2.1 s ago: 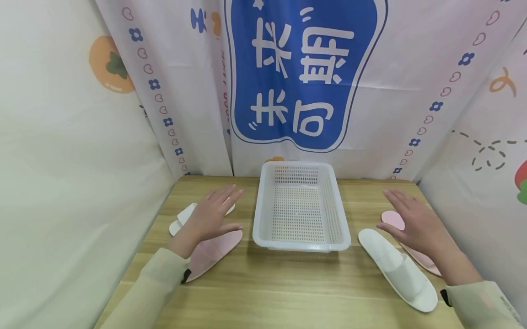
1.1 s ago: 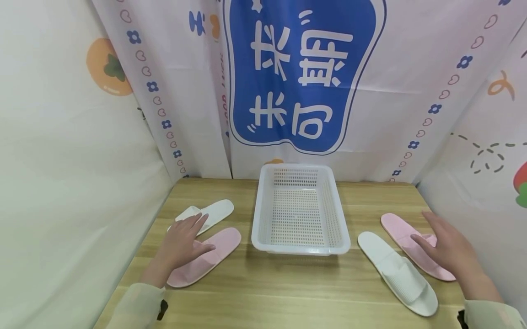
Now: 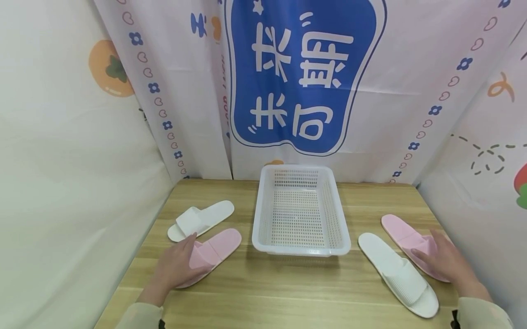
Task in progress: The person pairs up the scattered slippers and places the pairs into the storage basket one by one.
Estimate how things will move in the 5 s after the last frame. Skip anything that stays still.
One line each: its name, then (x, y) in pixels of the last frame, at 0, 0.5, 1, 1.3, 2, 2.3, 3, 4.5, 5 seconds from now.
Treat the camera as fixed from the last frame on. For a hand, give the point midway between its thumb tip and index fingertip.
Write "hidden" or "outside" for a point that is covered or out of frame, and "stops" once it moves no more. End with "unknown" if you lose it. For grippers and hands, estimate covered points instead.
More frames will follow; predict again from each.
pink slipper: (206, 256) (206, 256) (206, 256) (206, 255) (206, 256) (206, 256) (201, 249) (200, 229) (203, 224)
pink slipper: (416, 246) (416, 246) (416, 246) (416, 246) (415, 245) (416, 246) (422, 240) (422, 225) (421, 221)
left hand: (196, 249) (195, 252) (194, 255) (194, 256) (195, 256) (196, 256) (190, 251) (189, 232) (193, 227)
right hand: (415, 238) (409, 243) (408, 247) (410, 249) (414, 248) (411, 249) (416, 244) (418, 231) (418, 227)

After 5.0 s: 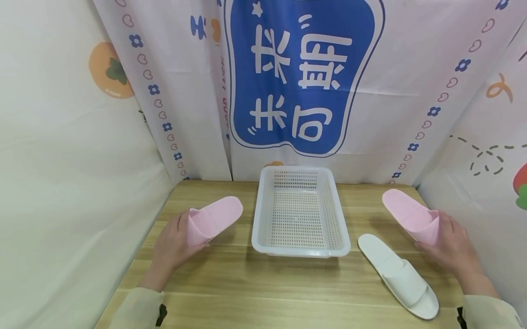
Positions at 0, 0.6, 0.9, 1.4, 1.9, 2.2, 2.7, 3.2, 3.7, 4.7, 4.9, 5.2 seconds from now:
pink slipper: (203, 226) (208, 220) (210, 218) (215, 213) (222, 211) (226, 210) (233, 209) (239, 210) (246, 211) (257, 211) (259, 212) (262, 212)
pink slipper: (420, 222) (418, 218) (415, 216) (411, 213) (407, 211) (402, 210) (396, 207) (390, 206) (385, 206) (369, 205) (365, 206) (360, 209)
left hand: (192, 228) (199, 223) (200, 221) (206, 216) (214, 213) (217, 212) (224, 211) (231, 210) (238, 213) (247, 213) (249, 213) (252, 214)
right hand: (418, 227) (417, 224) (416, 223) (412, 221) (406, 219) (402, 217) (396, 216) (389, 212) (384, 211) (369, 211) (365, 213) (361, 214)

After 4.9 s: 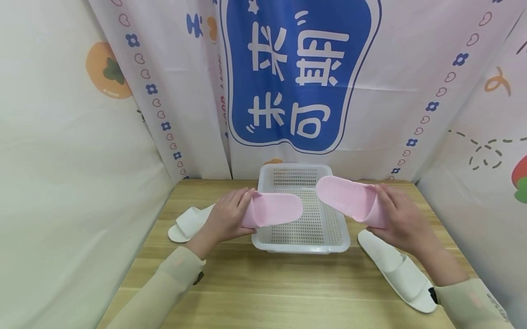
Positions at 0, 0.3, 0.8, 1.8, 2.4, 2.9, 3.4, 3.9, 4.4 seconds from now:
pink slipper: (259, 209) (261, 210) (266, 211) (277, 210) (277, 211) (278, 213) (282, 214) (286, 216) (289, 217)
pink slipper: (364, 202) (359, 205) (351, 208) (339, 213) (331, 217) (327, 218) (323, 219) (321, 220) (319, 220)
left hand: (248, 211) (251, 212) (255, 213) (266, 211) (271, 212) (276, 214) (279, 215) (282, 216) (285, 217)
right hand: (364, 209) (360, 211) (351, 213) (339, 217) (330, 220) (326, 220) (323, 222) (321, 222) (317, 222)

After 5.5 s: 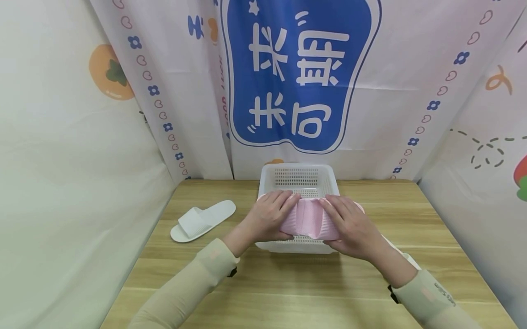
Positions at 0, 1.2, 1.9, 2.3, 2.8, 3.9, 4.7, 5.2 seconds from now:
pink slipper: (319, 219) (316, 220) (314, 222) (313, 222) (312, 222) (311, 230) stops
right hand: (315, 220) (309, 221) (307, 223) (306, 223) (307, 227) (312, 237) (310, 240) (309, 242)

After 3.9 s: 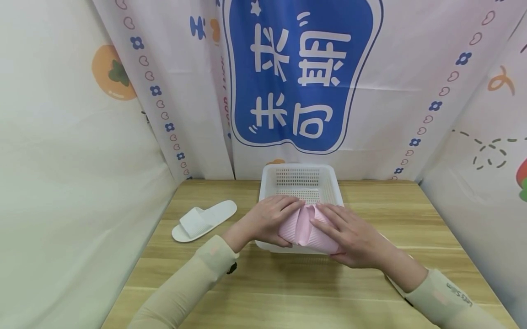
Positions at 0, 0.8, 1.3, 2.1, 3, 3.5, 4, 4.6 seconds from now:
pink slipper: (296, 225) (295, 226) (294, 226) (295, 222) (303, 211) (303, 206) (304, 201) (306, 196)
pink slipper: (312, 230) (310, 231) (310, 231) (311, 229) (315, 222) (316, 217) (317, 213) (317, 208)
left hand: (290, 224) (290, 224) (290, 225) (290, 221) (273, 216) (265, 219) (262, 223) (259, 225)
right hand: (313, 238) (311, 241) (311, 242) (310, 238) (315, 230) (316, 225) (315, 222) (315, 217)

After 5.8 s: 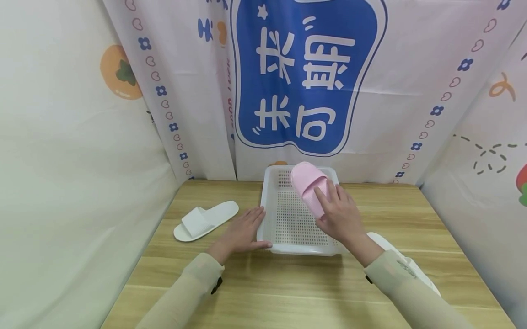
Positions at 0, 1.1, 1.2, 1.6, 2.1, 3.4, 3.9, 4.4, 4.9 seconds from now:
pink slipper: (312, 186) (316, 183) (317, 183) (317, 184) (316, 186) (317, 194) stops
right hand: (310, 203) (306, 199) (306, 199) (304, 200) (302, 201) (301, 209) stops

